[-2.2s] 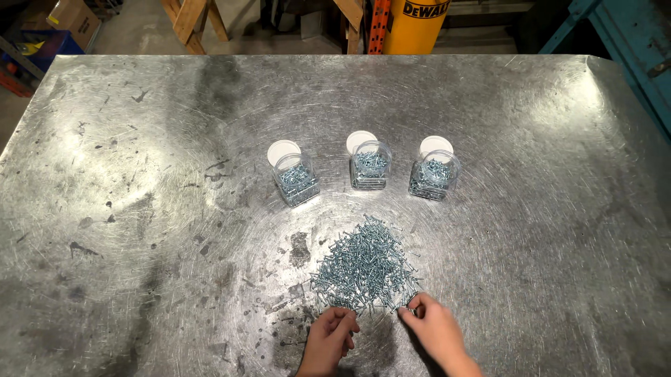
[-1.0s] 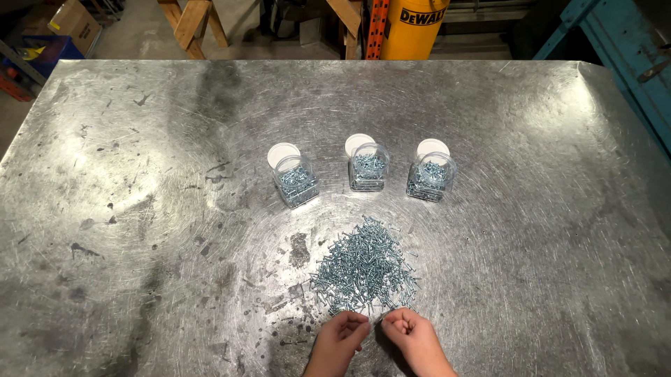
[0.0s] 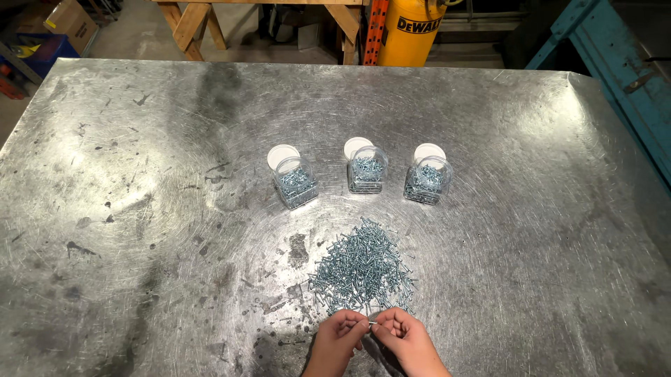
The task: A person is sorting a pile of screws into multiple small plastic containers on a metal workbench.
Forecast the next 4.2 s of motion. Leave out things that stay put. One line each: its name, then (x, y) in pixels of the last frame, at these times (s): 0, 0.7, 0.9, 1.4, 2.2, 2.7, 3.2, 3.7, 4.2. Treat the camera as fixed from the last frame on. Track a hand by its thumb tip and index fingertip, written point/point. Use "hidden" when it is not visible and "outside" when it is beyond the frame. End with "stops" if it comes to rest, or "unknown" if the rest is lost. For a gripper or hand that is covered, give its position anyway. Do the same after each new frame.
small silver screw: (372, 323) (371, 322) (370, 321) (368, 324) (289, 193) hidden hidden hidden hidden
left hand: (367, 324)/(367, 325) (367, 324)/(366, 323) (367, 325)/(366, 329) (364, 327)/(365, 331) (288, 195)/(291, 197) (280, 188)/(286, 192) (331, 310)/(331, 318) (341, 326)/(335, 333) (343, 326)/(337, 334)
right hand: (373, 329)/(374, 325) (376, 323)/(373, 327) (377, 321)/(373, 327) (373, 323)/(369, 326) (378, 328)/(371, 322) (380, 328)/(373, 323) (368, 325)/(370, 319) (363, 308)/(369, 315) (368, 311)/(369, 316)

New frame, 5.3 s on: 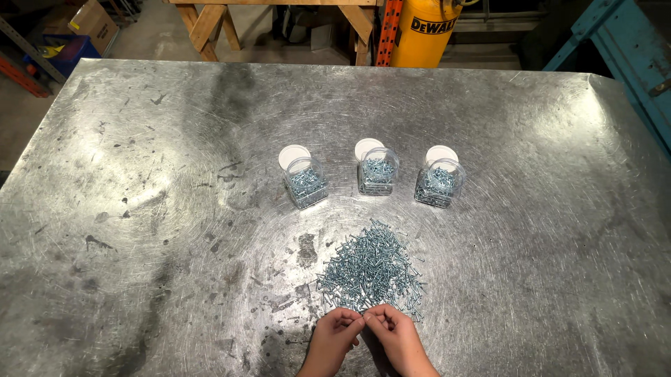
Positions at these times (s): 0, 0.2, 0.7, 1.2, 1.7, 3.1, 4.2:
small silver screw: (363, 315) (364, 316) (374, 294) (388, 172) hidden hidden hidden
small silver screw: hidden hidden hidden hidden hidden (396, 297) (374, 321)
left hand: (364, 321)/(360, 322) (362, 321)/(359, 323) (356, 318)/(353, 307) (349, 317)/(347, 315) (348, 318)/(347, 317) (358, 325)/(358, 326) (369, 320)/(372, 320)
right hand: (365, 317)/(363, 319) (368, 316)/(366, 322) (376, 292)/(372, 294) (391, 171)/(393, 178) (411, 231)/(405, 230) (402, 297)/(402, 298) (375, 320)/(379, 335)

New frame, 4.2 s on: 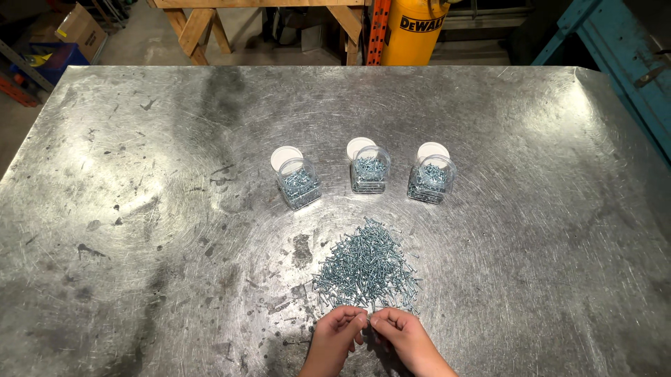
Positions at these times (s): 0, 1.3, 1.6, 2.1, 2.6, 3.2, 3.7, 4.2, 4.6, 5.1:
small silver screw: (369, 318) (444, 181) hidden hidden hidden hidden hidden hidden hidden hidden
small silver screw: hidden hidden hidden hidden (391, 306) (378, 314) (370, 317) (370, 318) (368, 315) (294, 196)
left hand: (365, 318)/(367, 318) (357, 311)/(352, 301) (353, 310)/(350, 302) (352, 325)/(347, 324) (355, 328)/(349, 331) (368, 314)/(369, 329) (366, 321)/(367, 328) (366, 322)/(367, 328) (363, 319)/(364, 322) (291, 198)/(297, 201)
right hand: (370, 318)/(375, 333) (450, 182)/(446, 182) (443, 228)/(444, 221) (385, 311)/(394, 311) (392, 307)/(397, 317) (382, 319)/(383, 322) (375, 317)/(374, 324) (374, 313)/(371, 323) (374, 312)/(369, 318) (385, 331)/(393, 328)

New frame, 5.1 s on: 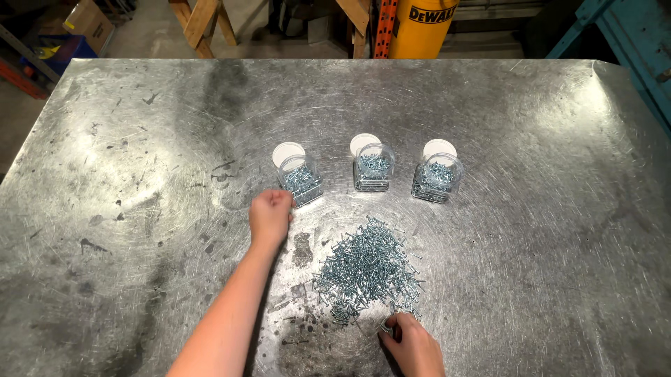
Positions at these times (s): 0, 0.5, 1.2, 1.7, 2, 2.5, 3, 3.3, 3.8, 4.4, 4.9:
small silver screw: (290, 196) (292, 176) hidden hidden hidden hidden hidden hidden hidden hidden hidden
left hand: (288, 197)/(293, 200) (288, 175)/(291, 185) (317, 301)/(323, 314) (324, 304)/(330, 311) (340, 313)/(343, 326) (342, 317)/(345, 328) (336, 347)/(339, 341) (334, 351)/(344, 338) (359, 323)/(357, 320) (365, 321)/(364, 318) (365, 317)/(364, 307)
right hand: (382, 334)/(390, 331) (382, 334)/(389, 335) (353, 329)/(364, 328) (363, 321)/(364, 327) (369, 327)/(373, 329) (377, 323)/(375, 318) (377, 325)/(381, 327) (380, 329)/(380, 328) (381, 327)/(391, 323) (371, 323)/(369, 317) (372, 319)/(373, 323)

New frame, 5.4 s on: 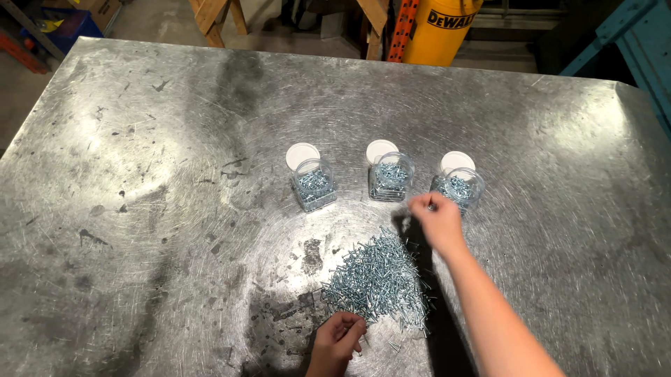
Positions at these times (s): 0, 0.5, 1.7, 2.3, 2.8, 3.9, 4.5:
small silver screw: hidden hidden (412, 324) (386, 331) (381, 334) (387, 333) (473, 205)
left hand: (364, 326)/(364, 326) (359, 325)/(360, 327) (371, 344)/(371, 350) (385, 343)/(383, 342) (377, 337)/(379, 333) (379, 335)/(379, 333) (371, 329)/(372, 332)
right hand: (411, 206)/(408, 207) (413, 185)/(415, 181) (408, 327)/(416, 326) (389, 340)/(386, 328) (386, 342)/(385, 334) (394, 334)/(391, 339) (475, 206)/(473, 211)

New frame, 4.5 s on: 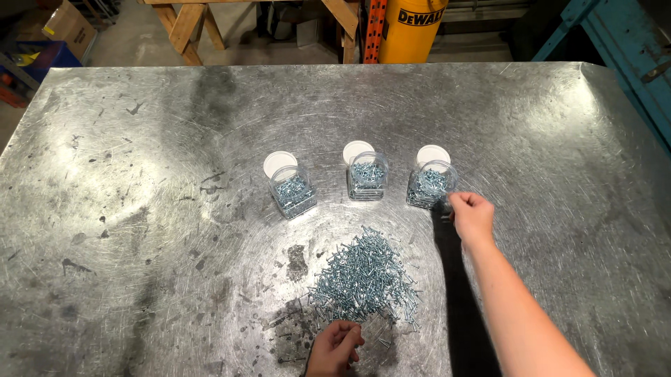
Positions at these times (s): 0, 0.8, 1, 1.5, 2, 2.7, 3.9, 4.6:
small silver screw: hidden hidden (416, 324) (416, 328) (384, 345) (374, 338) (282, 200) hidden
left hand: (359, 329)/(361, 331) (354, 331)/(357, 334) (357, 334)/(360, 339) (357, 342)/(361, 344) (374, 350)/(378, 351) (369, 343)/(367, 345) (281, 201)/(281, 202) (290, 249)/(299, 258)
right hand: (450, 197)/(449, 202) (413, 311)/(414, 307) (409, 328)/(418, 325) (421, 330)/(423, 334) (399, 342)/(392, 334) (376, 347)/(375, 336) (392, 335)/(383, 332) (390, 343)/(387, 338)

